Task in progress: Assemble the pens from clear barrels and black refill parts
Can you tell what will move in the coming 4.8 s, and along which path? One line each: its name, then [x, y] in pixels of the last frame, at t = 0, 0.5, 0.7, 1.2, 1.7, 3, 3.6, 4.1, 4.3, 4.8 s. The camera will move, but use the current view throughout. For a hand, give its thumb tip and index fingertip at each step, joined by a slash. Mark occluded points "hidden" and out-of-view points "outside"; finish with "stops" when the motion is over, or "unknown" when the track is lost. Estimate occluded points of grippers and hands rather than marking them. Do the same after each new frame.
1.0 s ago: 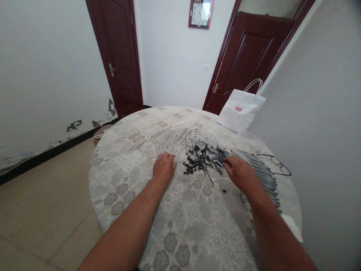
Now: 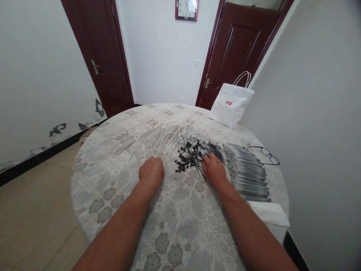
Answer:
clear pen barrel: hidden hidden [165, 154] [189, 157] [190, 158] [189, 159] [189, 157] [186, 159] [183, 160] [174, 158]
black pen refill: hidden hidden [203, 157] [209, 152] [211, 152] [212, 153] [195, 156] hidden hidden hidden
left hand: [159, 166]/[158, 166] [161, 154]/[161, 153] [170, 154]/[170, 159] [181, 160]/[179, 166] [181, 161]/[179, 167] [181, 162]/[180, 166] [180, 161]/[179, 163] [177, 159]/[176, 158] [178, 159]/[178, 158] [170, 154]/[170, 157]
right hand: [204, 162]/[203, 160] [204, 161]/[204, 160] [205, 159]/[204, 158] [209, 155]/[209, 155] [209, 155]/[209, 154] [221, 152]/[216, 149] [203, 158]/[201, 153] [197, 161]/[195, 160] [193, 164]/[192, 164] [193, 168]/[190, 167]

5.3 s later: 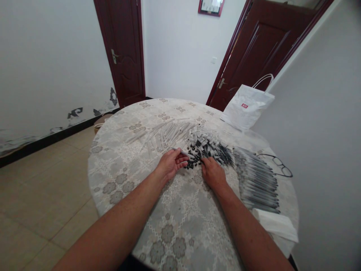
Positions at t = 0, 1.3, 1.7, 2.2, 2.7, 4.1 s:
clear pen barrel: [184, 154] [184, 154] [189, 155] [189, 156] [189, 156] [191, 158]
left hand: [182, 149]/[181, 152] [183, 151]/[182, 153] [185, 152]/[183, 153] [186, 153]/[184, 154] [188, 154]/[186, 154] [191, 156]/[188, 157]

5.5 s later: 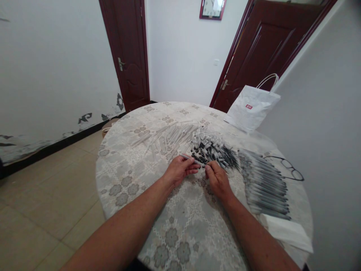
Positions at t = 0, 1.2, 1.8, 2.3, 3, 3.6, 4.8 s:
clear pen barrel: [195, 160] [209, 155] [204, 156] [197, 158] [197, 161] [196, 161] [210, 166]
left hand: [195, 159]/[193, 160] [185, 157]/[185, 156] [187, 155]/[187, 150] [180, 151]/[180, 151] [184, 152]/[182, 153] [184, 151]/[183, 152] [200, 166]/[198, 165]
right hand: [208, 167]/[206, 171] [216, 162]/[214, 161] [214, 164]/[211, 161] [209, 168]/[206, 164] [207, 169]/[204, 165] [206, 169]/[204, 168] [220, 171]/[219, 170]

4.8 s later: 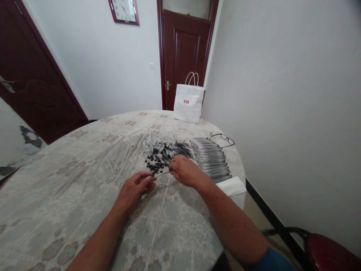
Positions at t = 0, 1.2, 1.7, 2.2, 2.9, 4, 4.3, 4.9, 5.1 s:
clear pen barrel: [162, 172] [211, 163] hidden hidden hidden hidden hidden hidden hidden
clear pen barrel: hidden hidden hidden hidden hidden [140, 170] [152, 167] stops
left hand: [151, 178]/[152, 176] [150, 176]/[152, 176] [130, 175]/[131, 172] [128, 181]/[128, 176] [120, 188]/[123, 188] [138, 173]/[140, 171] [141, 174]/[143, 172] [144, 176]/[144, 173] [144, 176]/[144, 173]
right hand: [172, 172]/[172, 171] [218, 167]/[215, 165] [181, 163]/[181, 164] [177, 164]/[178, 162] [174, 166]/[176, 165] [169, 160]/[170, 161] [168, 160]/[170, 158] [166, 164]/[166, 161] [176, 153]/[169, 157]

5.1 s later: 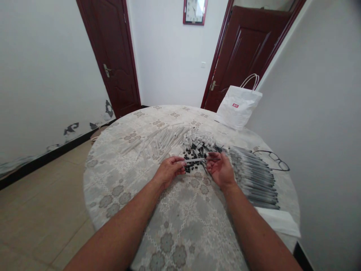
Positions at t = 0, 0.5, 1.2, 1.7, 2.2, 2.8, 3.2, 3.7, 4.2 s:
clear pen barrel: [193, 160] [192, 161] [179, 156] [177, 155] [184, 158] [185, 158] [186, 159] [188, 160] [189, 160]
black pen refill: [210, 159] [199, 161] hidden hidden hidden hidden hidden hidden hidden
left hand: [185, 163]/[184, 160] [185, 162]/[184, 160] [176, 155]/[177, 157] [173, 155]/[174, 155] [177, 155]/[178, 156] [178, 155]/[179, 156] [179, 155]/[180, 157] stops
right hand: [220, 154]/[211, 155] [217, 154]/[212, 153] [209, 159]/[207, 156] [197, 169]/[196, 169] [198, 162]/[198, 159] [197, 163]/[197, 160] [197, 163]/[197, 160] [200, 161]/[198, 167] [200, 163]/[199, 164]

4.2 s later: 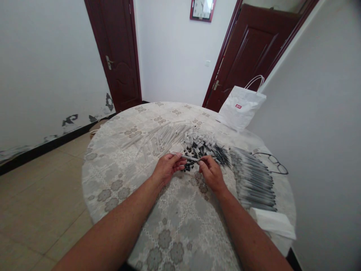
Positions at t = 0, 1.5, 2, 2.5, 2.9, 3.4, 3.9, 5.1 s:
clear pen barrel: [190, 158] [190, 159] [190, 159] [191, 159] [191, 159] [191, 158] [191, 157] [206, 154]
left hand: [181, 155]/[182, 157] [182, 156]/[183, 157] [183, 156]/[183, 157] [183, 156]/[184, 158] [184, 156]/[185, 159] [182, 156]/[183, 156] [178, 152]/[180, 154] [176, 160]/[179, 155]

